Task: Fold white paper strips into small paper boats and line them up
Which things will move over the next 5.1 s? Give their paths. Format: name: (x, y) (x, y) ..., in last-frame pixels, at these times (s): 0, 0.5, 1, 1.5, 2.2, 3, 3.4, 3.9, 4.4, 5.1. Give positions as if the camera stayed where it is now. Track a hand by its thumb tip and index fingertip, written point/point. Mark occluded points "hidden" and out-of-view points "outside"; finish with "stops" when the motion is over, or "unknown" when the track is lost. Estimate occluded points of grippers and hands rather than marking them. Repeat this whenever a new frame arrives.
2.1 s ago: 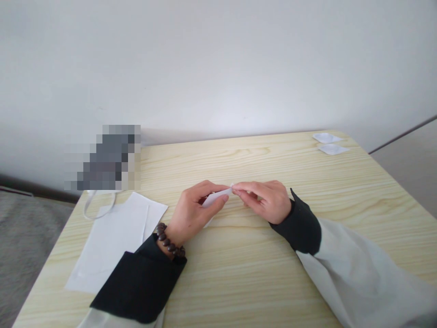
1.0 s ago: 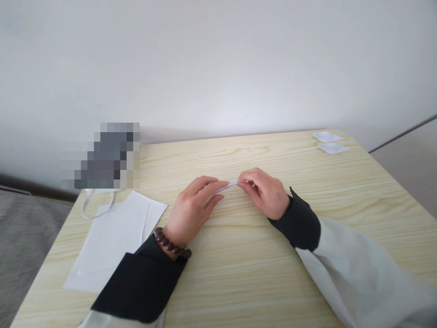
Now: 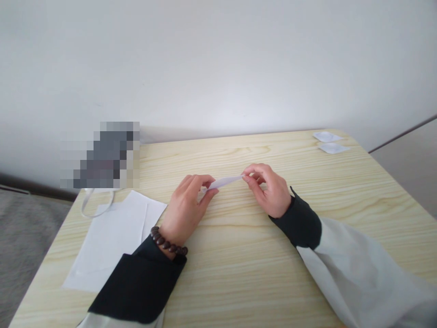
folded white paper piece: (223, 182) (223, 185) (219, 195) (218, 212) (217, 219) (214, 223) (215, 223) (215, 222) (229, 188) (234, 189)
left hand: (213, 189)/(213, 185) (221, 192)/(219, 183) (229, 197)/(227, 200) (232, 200)/(235, 201) (231, 199)/(232, 204) (231, 199)/(231, 206) (232, 202)/(233, 208) (233, 200)/(234, 208) (226, 194)/(225, 184) (224, 192)/(216, 191)
right hand: (246, 178)/(244, 175) (245, 179)/(244, 176) (239, 190)/(238, 180) (237, 195)/(236, 186) (236, 199)/(233, 199) (234, 202)/(234, 200) (236, 202)/(237, 205) (235, 202)/(238, 205) (244, 186)/(241, 183) (242, 197)/(243, 194)

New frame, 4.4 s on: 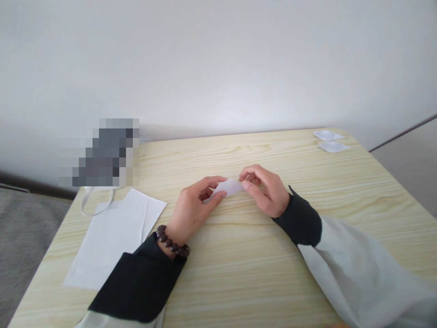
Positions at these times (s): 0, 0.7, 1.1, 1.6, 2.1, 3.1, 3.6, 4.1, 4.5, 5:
folded white paper piece: (229, 187) (234, 188) (240, 190) (239, 190) (237, 190) (243, 189) (243, 190) (244, 192) (239, 189) (239, 190)
left hand: (226, 193)/(225, 182) (224, 190)/(216, 190) (225, 190)/(220, 188) (225, 189)/(221, 186) (225, 192)/(223, 192) (222, 196)/(225, 196) (225, 186)/(226, 194) (225, 195)/(224, 197) (221, 188)/(221, 191) (225, 190)/(223, 194)
right hand: (244, 185)/(241, 181) (242, 195)/(243, 193) (239, 198)/(237, 194) (239, 194)/(236, 192) (241, 193)/(237, 193) (237, 195)/(236, 185) (237, 193)/(236, 190) (236, 197)/(234, 193) (240, 191)/(234, 185) (238, 193)/(235, 187)

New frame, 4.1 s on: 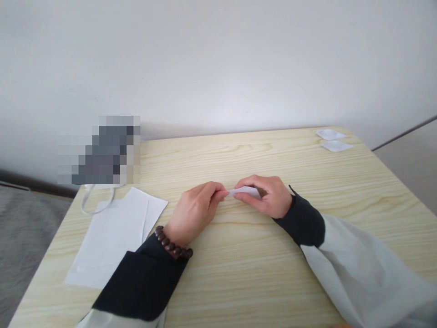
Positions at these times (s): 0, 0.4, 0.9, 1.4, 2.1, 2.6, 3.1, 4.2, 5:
folded white paper piece: (245, 191) (240, 188) (240, 189) (236, 193) (226, 188) (233, 195) (232, 198) (231, 194) (228, 192)
left hand: (226, 194)/(225, 197) (222, 187)/(222, 190) (226, 189)/(224, 193) (232, 194)/(229, 184) (228, 192)/(227, 181) (232, 197)/(229, 186) (226, 198)/(231, 183) (228, 191)/(230, 180) (221, 192)/(229, 179)
right hand: (237, 196)/(236, 192) (241, 190)/(235, 184) (239, 192)/(236, 186) (239, 192)/(240, 181) (235, 202)/(233, 187) (238, 192)/(238, 195) (237, 192)/(237, 196) (239, 191)/(241, 187) (243, 193)/(233, 191)

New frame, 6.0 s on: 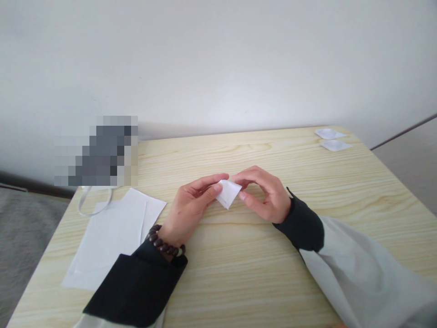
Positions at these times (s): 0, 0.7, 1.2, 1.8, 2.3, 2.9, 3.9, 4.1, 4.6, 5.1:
left hand: (223, 186)/(228, 177) (225, 189)/(229, 186) (226, 190)/(229, 188) (230, 192)/(230, 188) (228, 192)/(229, 189) (228, 192)/(229, 189) (230, 193)/(228, 188) (230, 193)/(229, 188) (231, 192)/(227, 182) (230, 192)/(226, 188)
right hand: (243, 194)/(232, 182) (245, 193)/(234, 190) (246, 194)/(234, 193) (245, 193)/(234, 189) (245, 193)/(233, 190) (246, 192)/(232, 191) (239, 191)/(237, 186) (238, 191)/(239, 190) stops

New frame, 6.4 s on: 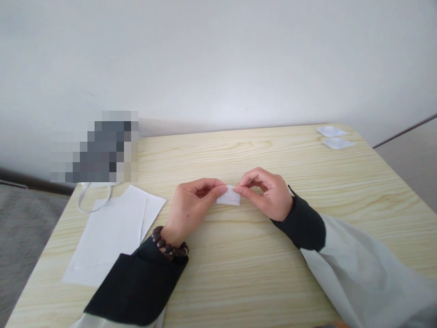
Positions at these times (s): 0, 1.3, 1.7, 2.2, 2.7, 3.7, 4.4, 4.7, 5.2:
left hand: (229, 187)/(226, 191) (228, 199)/(229, 191) (233, 203)/(232, 189) (234, 202)/(234, 195) (225, 188)/(230, 185) (223, 187)/(224, 190) (223, 186)/(220, 189) (223, 186)/(220, 191) (222, 185)/(223, 180)
right hand: (235, 190)/(242, 189) (244, 192)/(235, 188) (240, 197)/(238, 195) (240, 195)/(236, 196) (236, 188)/(239, 189) (235, 184)/(240, 190) (233, 183)/(241, 190) (232, 183)/(240, 190) (235, 186)/(237, 182)

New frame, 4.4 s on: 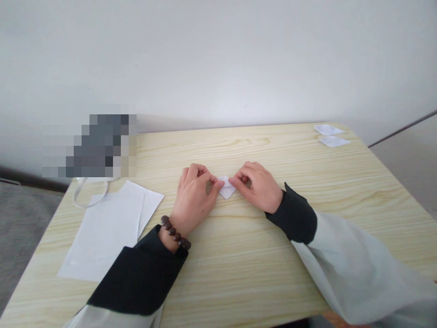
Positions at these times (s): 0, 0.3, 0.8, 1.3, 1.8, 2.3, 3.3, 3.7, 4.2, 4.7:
left hand: (221, 182)/(218, 185) (221, 182)/(218, 187) (220, 181)/(221, 176) (225, 180)/(223, 176) (228, 185)/(226, 180) (224, 180)/(224, 184) (224, 184)/(226, 184) (223, 188)/(224, 188) (214, 195)/(226, 192) (227, 195)/(226, 184)
right hand: (231, 179)/(238, 186) (230, 179)/(238, 185) (233, 182)/(234, 178) (230, 184)/(233, 184) (234, 180)/(237, 189) (236, 181)/(230, 182) (236, 185)/(231, 182) (234, 186)/(231, 187) (243, 189)/(231, 193) (245, 185)/(236, 181)

